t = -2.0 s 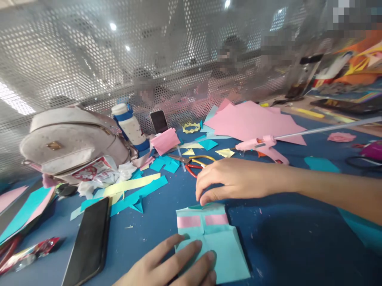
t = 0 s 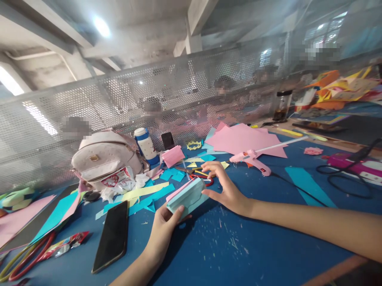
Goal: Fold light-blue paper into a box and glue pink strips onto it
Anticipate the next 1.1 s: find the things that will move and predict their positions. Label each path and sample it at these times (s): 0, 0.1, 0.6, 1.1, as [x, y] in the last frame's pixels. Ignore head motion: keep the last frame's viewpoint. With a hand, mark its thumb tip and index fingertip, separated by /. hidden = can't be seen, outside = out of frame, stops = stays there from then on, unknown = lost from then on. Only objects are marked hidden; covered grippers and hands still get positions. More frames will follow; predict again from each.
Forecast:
left hand: [184, 204]/[185, 197] [184, 203]/[184, 197] [181, 206]/[187, 207] [183, 219]/[189, 202]
right hand: [203, 191]/[202, 172] [201, 190]/[198, 174] [200, 187]/[196, 190] [202, 197]/[193, 197]

